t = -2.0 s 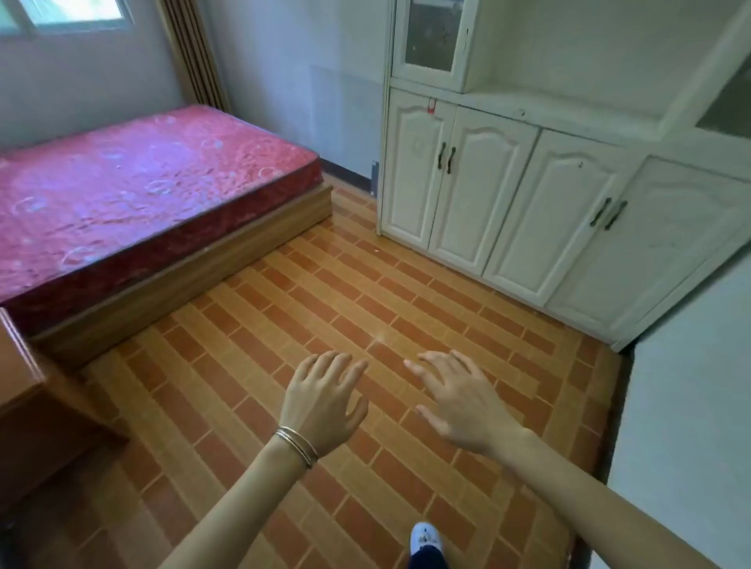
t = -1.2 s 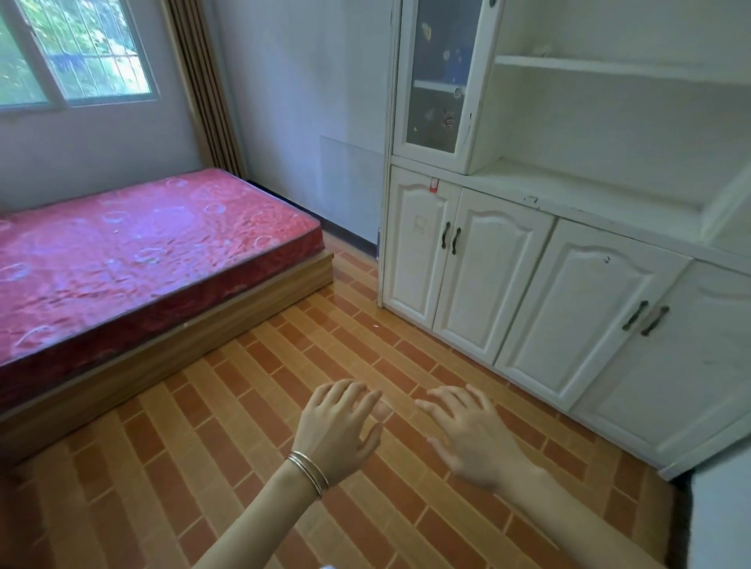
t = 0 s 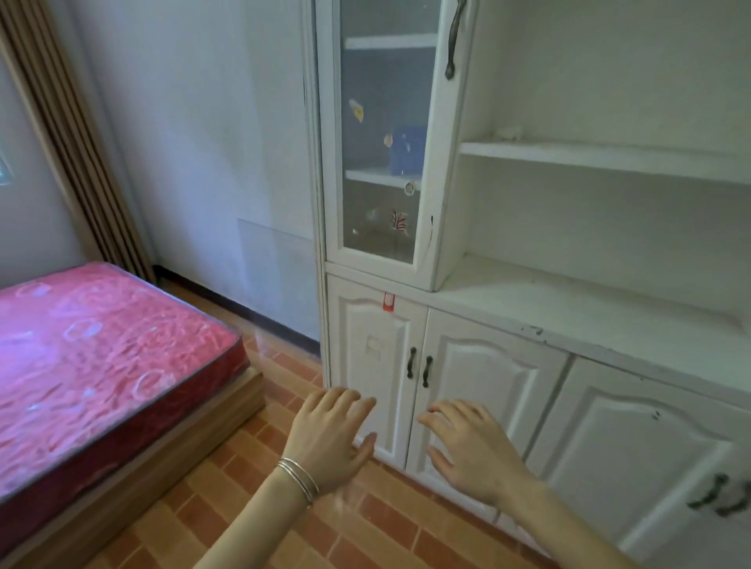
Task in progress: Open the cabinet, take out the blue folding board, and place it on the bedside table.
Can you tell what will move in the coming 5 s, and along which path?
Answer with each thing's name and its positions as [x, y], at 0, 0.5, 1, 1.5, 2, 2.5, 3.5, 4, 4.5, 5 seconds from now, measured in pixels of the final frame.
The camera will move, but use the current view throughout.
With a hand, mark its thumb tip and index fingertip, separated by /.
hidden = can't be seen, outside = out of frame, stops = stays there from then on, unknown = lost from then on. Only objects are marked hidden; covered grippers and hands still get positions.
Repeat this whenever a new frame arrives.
white glass-paned cabinet door with stickers: [385, 129] [385, 129] [385, 129] [385, 129] [404, 11] [349, 4] [251, 55] [261, 63] [256, 82] [256, 82]
left hand: [375, 437]/[373, 408] [392, 312]/[394, 294] [407, 204]/[414, 190] [452, 70]/[461, 55] [450, 59]/[449, 58] [387, 50]/[397, 43] [207, 74]/[208, 63] [225, 91]/[224, 76] [347, 137]/[352, 121] [389, 147]/[386, 128]
right hand: [431, 452]/[423, 429] [430, 317]/[425, 306] [438, 222]/[437, 214] [474, 116]/[474, 104] [473, 121]/[475, 110] [405, 152]/[410, 136] [283, 168]/[279, 128] [340, 169]/[339, 139] [397, 157]/[394, 130] [421, 173]/[419, 155]

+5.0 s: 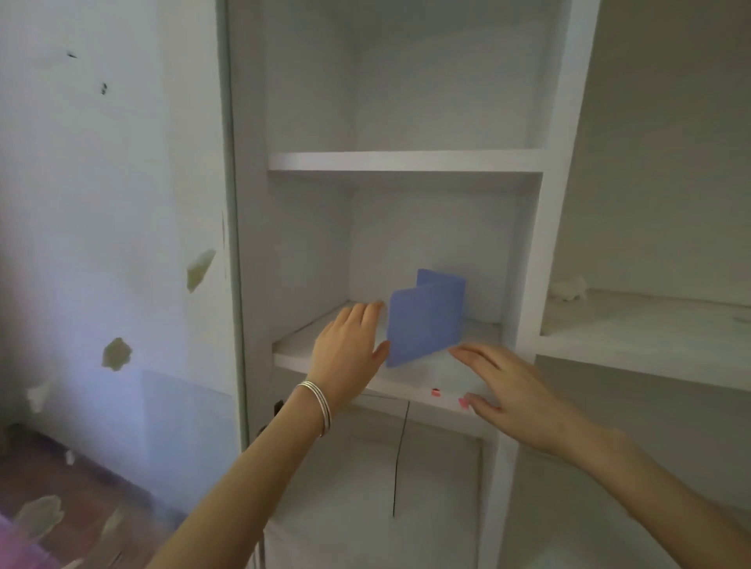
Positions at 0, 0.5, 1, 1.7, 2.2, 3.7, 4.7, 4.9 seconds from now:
blue L-shaped folding board: [426, 318] [420, 314] [373, 325] outside hidden hidden hidden hidden
left hand: [389, 334]/[379, 297] [389, 319]/[388, 311] [329, 319]/[335, 311] outside unknown
right hand: [464, 396]/[451, 351] [441, 375]/[432, 336] [439, 362]/[426, 323] outside unknown

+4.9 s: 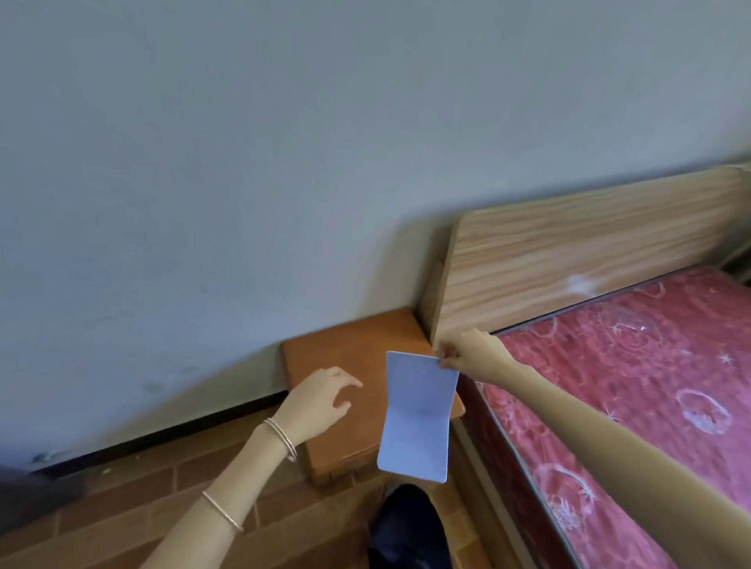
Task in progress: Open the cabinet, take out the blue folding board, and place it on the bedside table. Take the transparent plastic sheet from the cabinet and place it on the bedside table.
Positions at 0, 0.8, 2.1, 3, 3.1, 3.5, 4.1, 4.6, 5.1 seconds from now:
blue L-shaped folding board: [418, 414] [412, 318] [402, 322] [397, 303] [397, 303] [397, 299] [397, 299] [397, 299] hidden
left hand: [349, 398]/[362, 382] [373, 355]/[373, 341] [382, 358]/[372, 342] [381, 359]/[372, 344] [380, 359]/[372, 344] [381, 357]/[372, 344] [433, 290]/[430, 287] [599, 338]/[607, 337] outside
right hand: [439, 363]/[442, 360] [425, 287]/[419, 289] [412, 354]/[406, 350] [404, 334]/[407, 325] [407, 336]/[407, 325] [404, 338]/[405, 324] [476, 292]/[475, 281] [648, 402]/[667, 401] outside

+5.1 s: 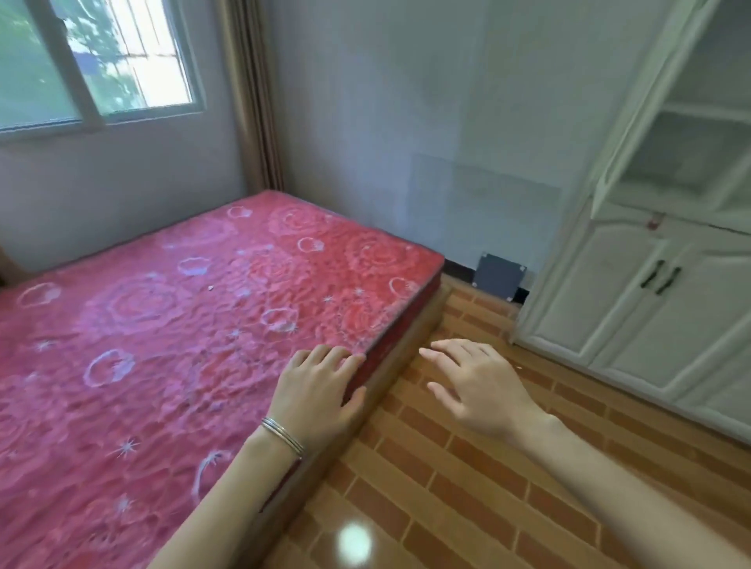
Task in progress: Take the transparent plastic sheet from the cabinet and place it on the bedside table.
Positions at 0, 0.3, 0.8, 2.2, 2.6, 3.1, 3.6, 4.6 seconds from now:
transparent L-shaped plastic sheet: hidden hidden [644, 172] [644, 172] [644, 172] [644, 172] [644, 172] [641, 193]
left hand: [360, 388]/[355, 370] [578, 405]/[559, 380] outside outside [718, 202]/[706, 200] [684, 173]/[674, 174] [679, 172]/[668, 167] [647, 191]/[653, 187]
right hand: [432, 384]/[426, 356] [653, 419]/[635, 383] outside outside outside [734, 185]/[732, 173] [745, 178]/[734, 178] [692, 194]/[683, 188]

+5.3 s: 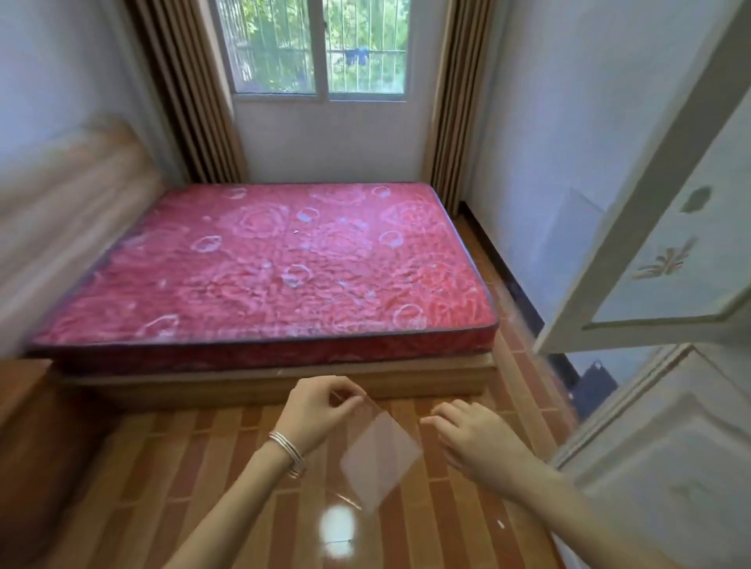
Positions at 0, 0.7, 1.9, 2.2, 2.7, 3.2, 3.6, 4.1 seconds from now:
transparent L-shaped plastic sheet: [378, 455] [171, 430] outside outside outside outside outside outside
left hand: [362, 402]/[365, 401] [98, 391]/[110, 386] outside outside outside outside outside outside
right hand: [441, 454]/[426, 430] [181, 406]/[182, 406] outside outside outside outside outside outside

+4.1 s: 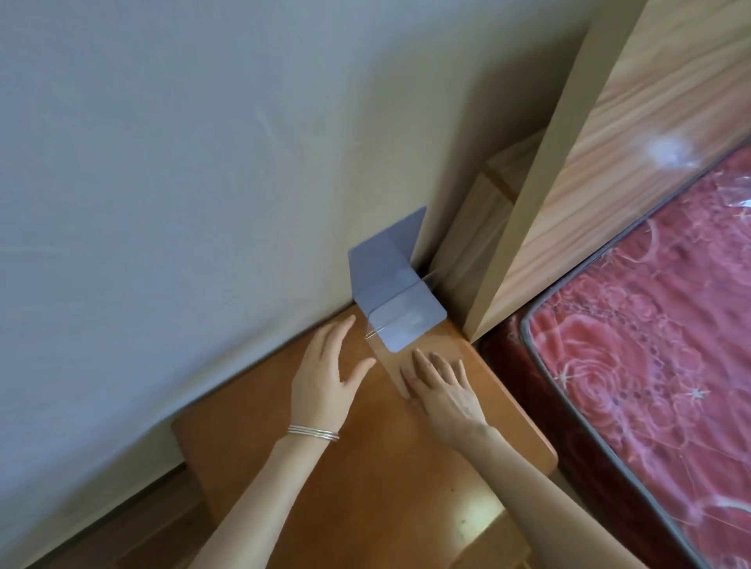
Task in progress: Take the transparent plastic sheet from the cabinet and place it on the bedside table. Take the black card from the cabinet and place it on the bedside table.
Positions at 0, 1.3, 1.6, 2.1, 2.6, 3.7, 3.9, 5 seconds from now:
transparent L-shaped plastic sheet: [408, 334] [396, 279] [395, 278] [394, 278] [390, 282] hidden hidden hidden
left hand: [369, 353]/[351, 320] [361, 413]/[346, 377] [360, 405]/[345, 377] [360, 413]/[346, 378] [353, 425]/[346, 384] unknown
right hand: [412, 391]/[404, 357] [389, 349]/[396, 324] [388, 351]/[393, 333] [386, 342]/[390, 331] [389, 348]/[386, 311] unknown

